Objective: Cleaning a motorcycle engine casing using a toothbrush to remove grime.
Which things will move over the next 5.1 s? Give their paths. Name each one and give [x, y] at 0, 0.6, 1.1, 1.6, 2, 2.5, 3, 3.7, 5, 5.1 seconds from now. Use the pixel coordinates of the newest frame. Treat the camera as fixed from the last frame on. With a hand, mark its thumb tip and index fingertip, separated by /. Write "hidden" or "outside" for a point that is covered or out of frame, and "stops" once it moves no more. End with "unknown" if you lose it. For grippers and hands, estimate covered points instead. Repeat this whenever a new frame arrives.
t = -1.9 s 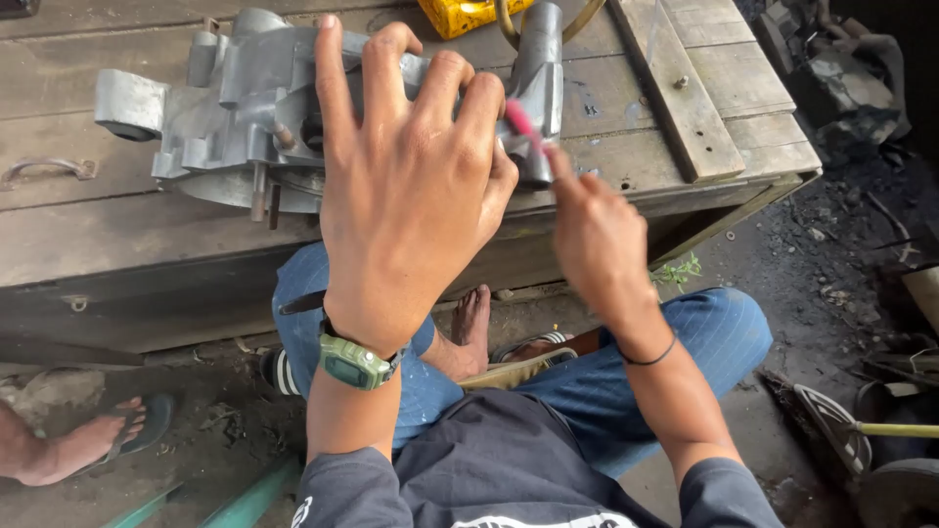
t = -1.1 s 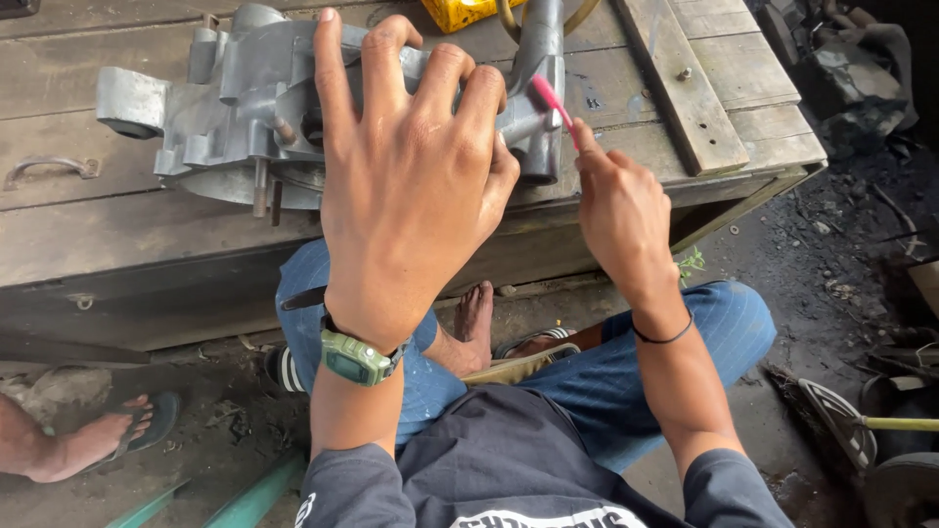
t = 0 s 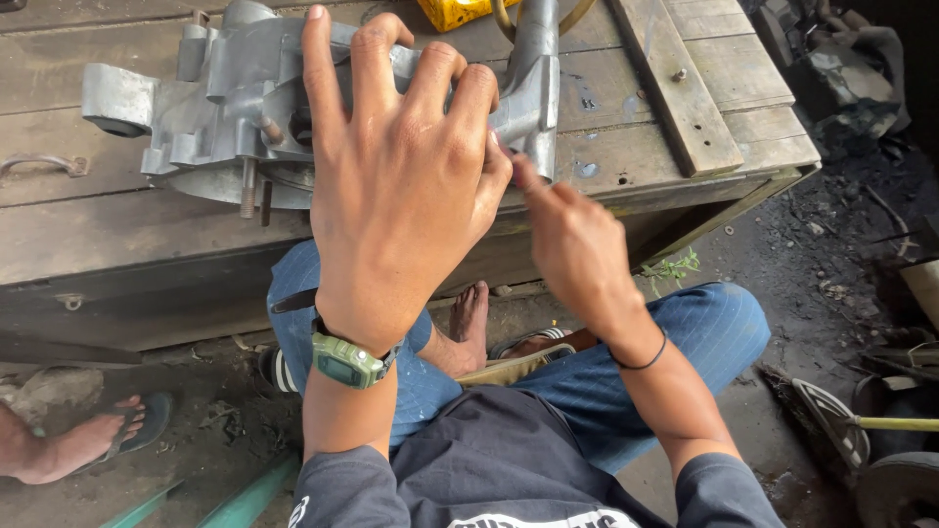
pink toothbrush: hidden hidden hidden hidden hidden hidden hidden [558, 138] [586, 88] [559, 107]
left hand: [476, 129]/[463, 108] [468, 125]/[466, 107] [473, 129]/[467, 108] [475, 129]/[467, 105] [473, 128]/[467, 109] [476, 124]/[466, 109] [473, 123]/[467, 103] [480, 121]/[470, 103] [502, 124]/[499, 92] [498, 117]/[497, 86]
right hand: [541, 205]/[521, 154] [529, 225]/[499, 174] [542, 215]/[505, 166] [540, 210]/[512, 173] [524, 218]/[504, 171] [544, 217]/[514, 157] [546, 211]/[517, 176] [577, 132]/[581, 165] [624, 63]/[644, 100] [604, 80]/[603, 114]

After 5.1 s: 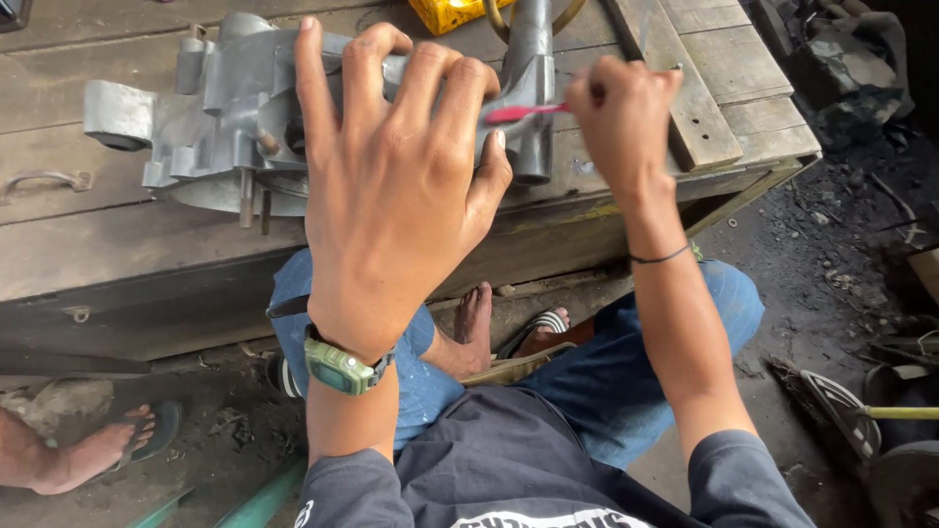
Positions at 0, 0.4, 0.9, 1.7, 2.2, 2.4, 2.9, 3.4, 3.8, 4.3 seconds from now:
pink toothbrush: [547, 110] [566, 90] [559, 102] [527, 119] [533, 139] [535, 132] [499, 133] [518, 130] [517, 144] [554, 120]
left hand: [479, 127]/[474, 97] [475, 136]/[487, 106] [473, 134]/[481, 111] [469, 132]/[477, 114] [463, 133]/[471, 115] [465, 135]/[468, 113] [474, 113]/[470, 61] [467, 81]/[459, 61] [469, 93]/[453, 70] [459, 73]/[431, 53]
right hand: [591, 82]/[592, 116] [604, 63]/[619, 99] [595, 70]/[605, 112] [563, 89]/[564, 125] [569, 164]/[535, 125] [579, 168]/[542, 121] [544, 192]/[505, 121] [546, 175]/[522, 118] [548, 186]/[521, 139] [580, 172]/[562, 115]

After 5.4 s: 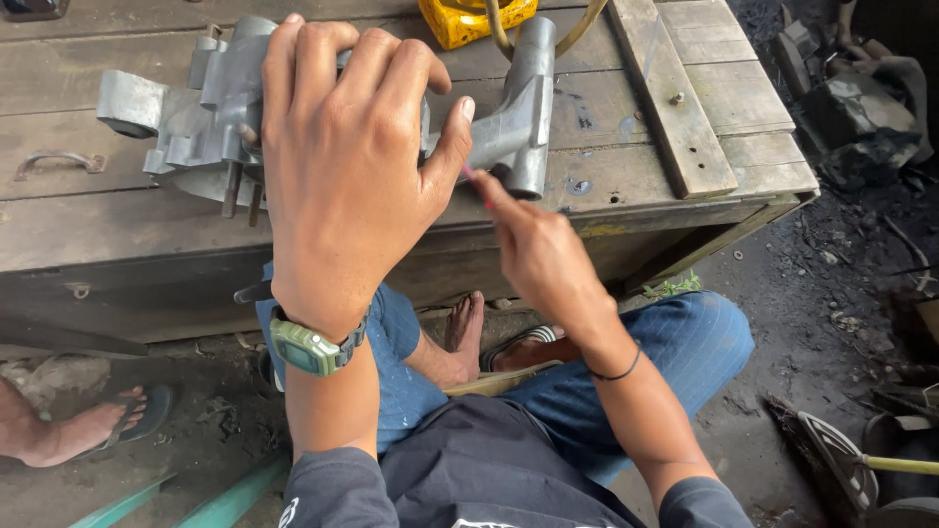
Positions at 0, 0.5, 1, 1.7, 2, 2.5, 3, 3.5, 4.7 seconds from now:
pink toothbrush: [475, 183] [515, 160] [524, 146] [466, 189] [522, 145] [501, 168] [478, 177] [463, 191] [489, 178]
right hand: [499, 220]/[475, 165] [542, 201]/[516, 151] [546, 194]/[533, 140] [487, 227]/[468, 180] [545, 192]/[530, 137] [526, 205]/[502, 151] [505, 220]/[482, 166] [489, 232]/[466, 183] [512, 215]/[486, 156]

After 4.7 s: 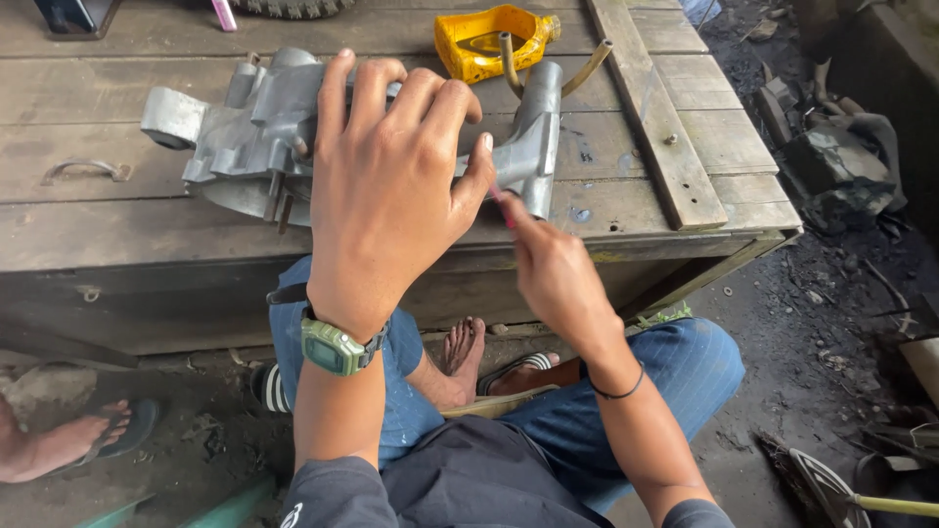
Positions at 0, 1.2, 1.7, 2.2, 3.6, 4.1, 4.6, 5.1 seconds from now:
pink toothbrush: [502, 204] [511, 190] [513, 192] [517, 188] [509, 190] [480, 207] [488, 201] [510, 201]
left hand: [476, 135]/[460, 118] [590, 401]/[579, 373] [504, 346]/[486, 326] [505, 341]/[486, 337] [598, 401]/[585, 386] [391, 59]/[389, 67] [366, 78]/[388, 86] [359, 89]/[387, 86]
right hand: [522, 239]/[500, 184] [537, 233]/[523, 187] [537, 231]/[516, 188] [539, 226]/[520, 185] [525, 240]/[516, 187] [518, 249]/[501, 196] [511, 243]/[503, 198] [532, 229]/[517, 197]

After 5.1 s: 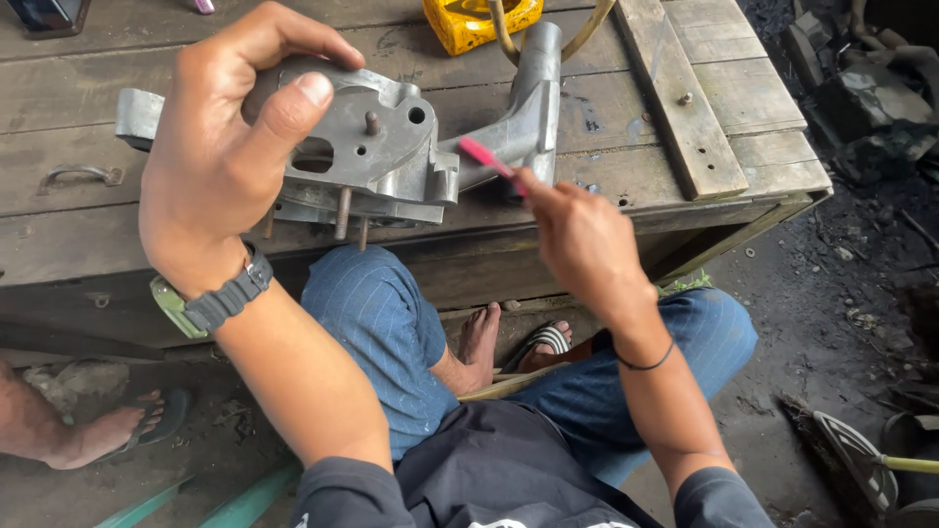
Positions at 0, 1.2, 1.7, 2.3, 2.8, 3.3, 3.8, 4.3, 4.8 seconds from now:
pink toothbrush: [511, 176] [478, 192] [501, 174] [538, 148] [509, 170] [478, 190] [477, 185] [509, 164] [535, 146]
left hand: [317, 72]/[355, 63] [305, 63]/[356, 65] [301, 66]/[351, 66] [302, 68]/[350, 68] [300, 70]/[348, 68] [317, 100]/[359, 75] [321, 108]/[349, 78] [313, 111]/[346, 81] [311, 112]/[345, 82]
right hand: [535, 205]/[518, 172] [519, 240]/[500, 184] [534, 217]/[517, 167] [558, 200]/[544, 149] [541, 217]/[521, 161] [533, 232]/[503, 178] [529, 237]/[498, 177] [544, 213]/[520, 161] [562, 196]/[540, 149]

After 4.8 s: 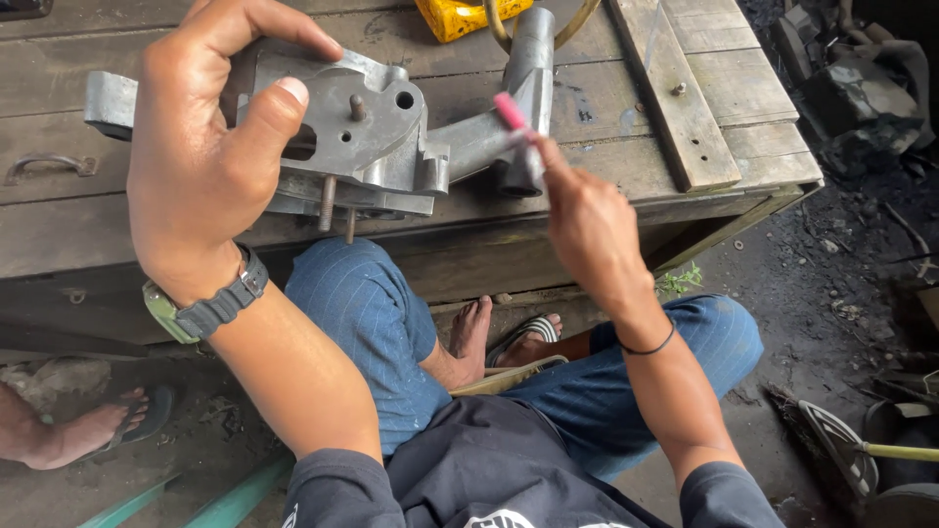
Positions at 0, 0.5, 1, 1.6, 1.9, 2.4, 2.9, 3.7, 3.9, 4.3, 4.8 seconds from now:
pink toothbrush: [528, 135] [542, 130] [540, 134] [464, 178] [531, 136] [513, 150] [489, 164] [535, 133] [462, 184] [470, 173] [462, 179]
right hand: [555, 186]/[533, 139] [557, 178]/[549, 128] [561, 184]/[547, 138] [520, 226]/[484, 165] [555, 187]/[538, 137] [547, 198]/[526, 145] [533, 214]/[506, 155] [558, 185]/[540, 138] [515, 232]/[480, 171] [530, 225]/[493, 164] [516, 226]/[481, 168]

